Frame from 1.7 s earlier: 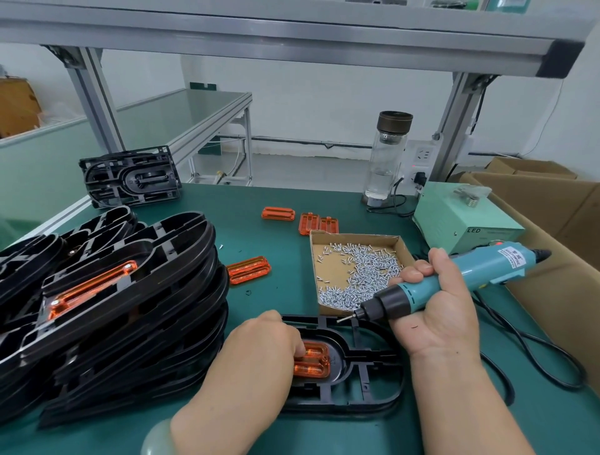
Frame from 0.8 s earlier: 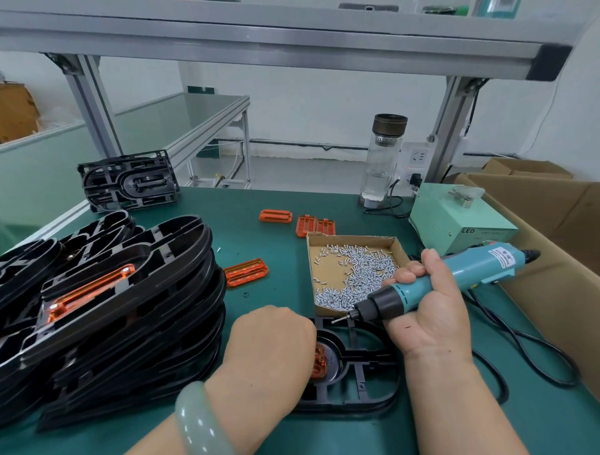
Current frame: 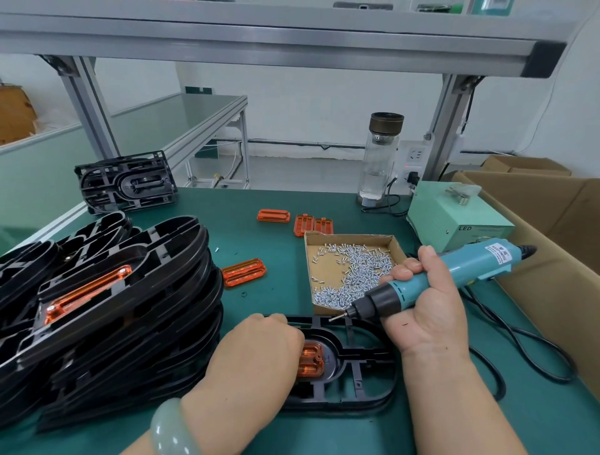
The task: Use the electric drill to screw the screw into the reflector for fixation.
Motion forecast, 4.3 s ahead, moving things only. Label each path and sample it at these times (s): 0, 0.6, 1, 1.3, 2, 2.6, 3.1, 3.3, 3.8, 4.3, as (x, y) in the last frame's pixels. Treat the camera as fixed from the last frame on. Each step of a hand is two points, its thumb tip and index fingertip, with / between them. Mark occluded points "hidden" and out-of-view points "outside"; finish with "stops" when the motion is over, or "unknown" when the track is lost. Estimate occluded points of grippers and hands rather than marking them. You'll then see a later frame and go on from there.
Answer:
teal electric screwdriver: (448, 272) (446, 270) (441, 268) (440, 268) (441, 268) (442, 268) (445, 269) (445, 270) (441, 271) (437, 278)
left hand: (275, 348)/(293, 340) (322, 292)/(322, 298) (336, 282)/(359, 271) (343, 295)/(354, 292) (346, 250)/(350, 263) (331, 243)/(351, 231) (293, 290)/(299, 293) (296, 297)/(300, 298) (287, 307)/(297, 297) (297, 318)/(303, 297)
right hand: (419, 243)/(424, 254) (414, 243)/(419, 253) (409, 242)/(414, 252) (409, 242)/(415, 252) (409, 242)/(409, 247) (409, 242)/(411, 250) (414, 243)/(419, 253) (414, 243)/(420, 254) (414, 243)/(418, 252) (420, 243)/(419, 257)

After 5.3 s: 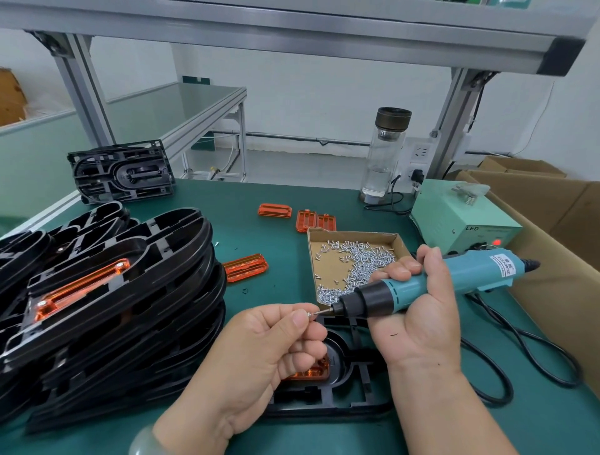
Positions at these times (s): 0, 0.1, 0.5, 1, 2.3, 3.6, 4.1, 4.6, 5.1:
teal electric screwdriver: (443, 279) (444, 279) (445, 277) (445, 275) (461, 274) (452, 253) (447, 248) (434, 233) (428, 233)
small silver screw: (312, 315) (312, 315) (313, 315) (314, 316) (324, 318) (336, 354) (333, 354) stops
left hand: (307, 315)/(320, 316) (307, 317)/(319, 317) (310, 317)/(321, 316) (308, 312)/(319, 323) (303, 325)/(313, 327) (317, 345)/(328, 337) (317, 342)/(328, 336) (318, 338)/(328, 327) (317, 337)/(327, 328)
right hand: (430, 242)/(427, 257) (430, 242)/(427, 257) (428, 242)/(424, 255) (422, 241)/(423, 253) (439, 239)/(439, 255) (403, 240)/(410, 241) (389, 241)/(398, 237) (365, 249)/(376, 233) (357, 262)/(360, 235)

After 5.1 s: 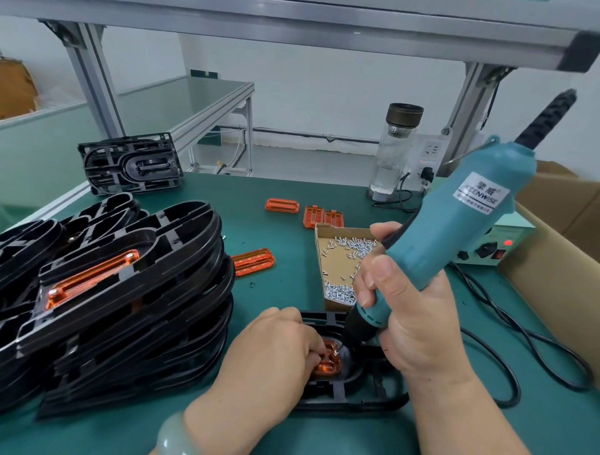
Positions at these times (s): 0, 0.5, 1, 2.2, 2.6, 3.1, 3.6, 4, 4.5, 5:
teal electric screwdriver: (442, 230) (444, 231) (439, 232) (458, 236) (469, 242) (453, 250) (452, 252) (447, 251) (446, 252) (450, 268)
left hand: (324, 333)/(333, 324) (324, 332)/(332, 323) (323, 333)/(331, 324) (323, 334)/(329, 323) (326, 339)/(334, 328) (351, 272)/(359, 259) (357, 286)/(366, 292) (371, 272)/(374, 274) (360, 245)/(364, 263) (304, 308)/(308, 292)
right hand: (369, 258)/(372, 231) (372, 257)/(373, 237) (351, 263)/(369, 238) (374, 267)/(381, 242) (412, 239)/(405, 225) (419, 244)/(410, 233) (419, 241)/(410, 233) (413, 244)/(404, 235) (429, 240)/(407, 223) (445, 238)/(430, 231)

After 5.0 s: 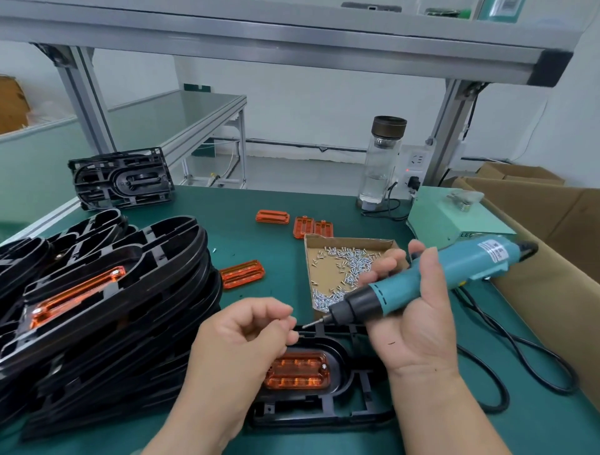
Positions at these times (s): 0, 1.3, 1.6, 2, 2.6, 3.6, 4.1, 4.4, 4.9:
teal electric screwdriver: (431, 277) (431, 285) (430, 285) (433, 282) (452, 278) (413, 264) (406, 259) (387, 248) (365, 236)
orange reflector: (297, 371) (297, 371) (297, 371) (297, 371) (296, 372) (313, 375) stops
small silver screw: (324, 367) hidden hidden hidden (324, 367) (345, 367) (346, 368) (344, 368) hidden
small silver screw: (297, 327) (303, 328) (305, 327) (306, 325) (315, 323) (292, 363) (291, 367) stops
left hand: (291, 320)/(294, 304) (301, 331)/(316, 332) (303, 326)/(315, 324) (299, 324)/(310, 335) (311, 384)/(305, 299) (322, 397)/(300, 292) (324, 397)/(303, 294) (332, 398)/(321, 309) (331, 401)/(325, 345)
right hand: (426, 247)/(412, 241) (422, 250)/(417, 253) (418, 250)/(415, 256) (415, 251)/(416, 252) (432, 246)/(433, 250) (362, 261)/(368, 251) (345, 268)/(355, 252) (316, 266)/(323, 245) (302, 270)/(304, 244)

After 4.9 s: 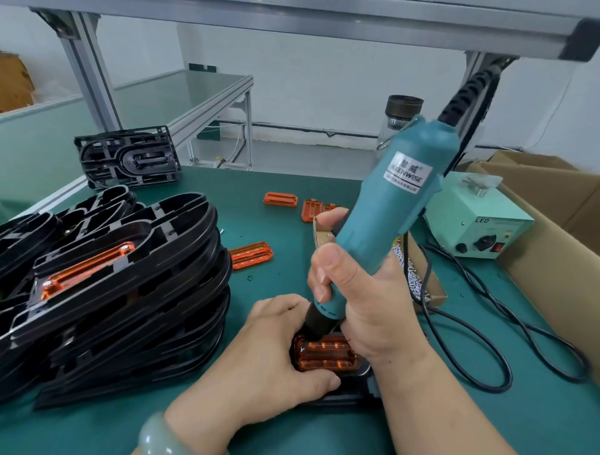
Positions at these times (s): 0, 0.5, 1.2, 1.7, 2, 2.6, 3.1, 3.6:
teal electric screwdriver: (382, 214) (375, 212) (388, 221) (397, 224) (415, 234) (420, 237) (419, 231) (417, 229)
left hand: (341, 380)/(334, 326) (342, 382)/(338, 329) (345, 379)/(332, 326) (346, 377)/(337, 317) (346, 376)/(334, 299) (348, 377)/(331, 302) (349, 379)/(331, 304) (346, 380)/(338, 313)
right hand: (316, 247)/(318, 221) (310, 246)/(311, 221) (316, 255)/(317, 219) (321, 260)/(327, 235) (333, 259)/(337, 232) (351, 261)/(341, 234) (355, 258)/(347, 232) (359, 238)/(355, 224)

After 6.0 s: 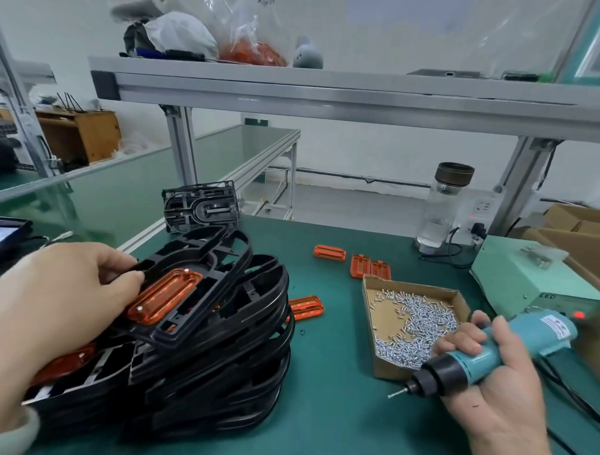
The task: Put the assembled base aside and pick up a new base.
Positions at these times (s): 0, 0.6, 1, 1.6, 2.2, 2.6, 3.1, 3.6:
teal electric screwdriver: (497, 349) (489, 345) hidden hidden hidden (491, 346) (508, 343) (520, 345)
black plastic base: (201, 206) (201, 206) (201, 206) hidden hidden (313, 214) (355, 271) (370, 372)

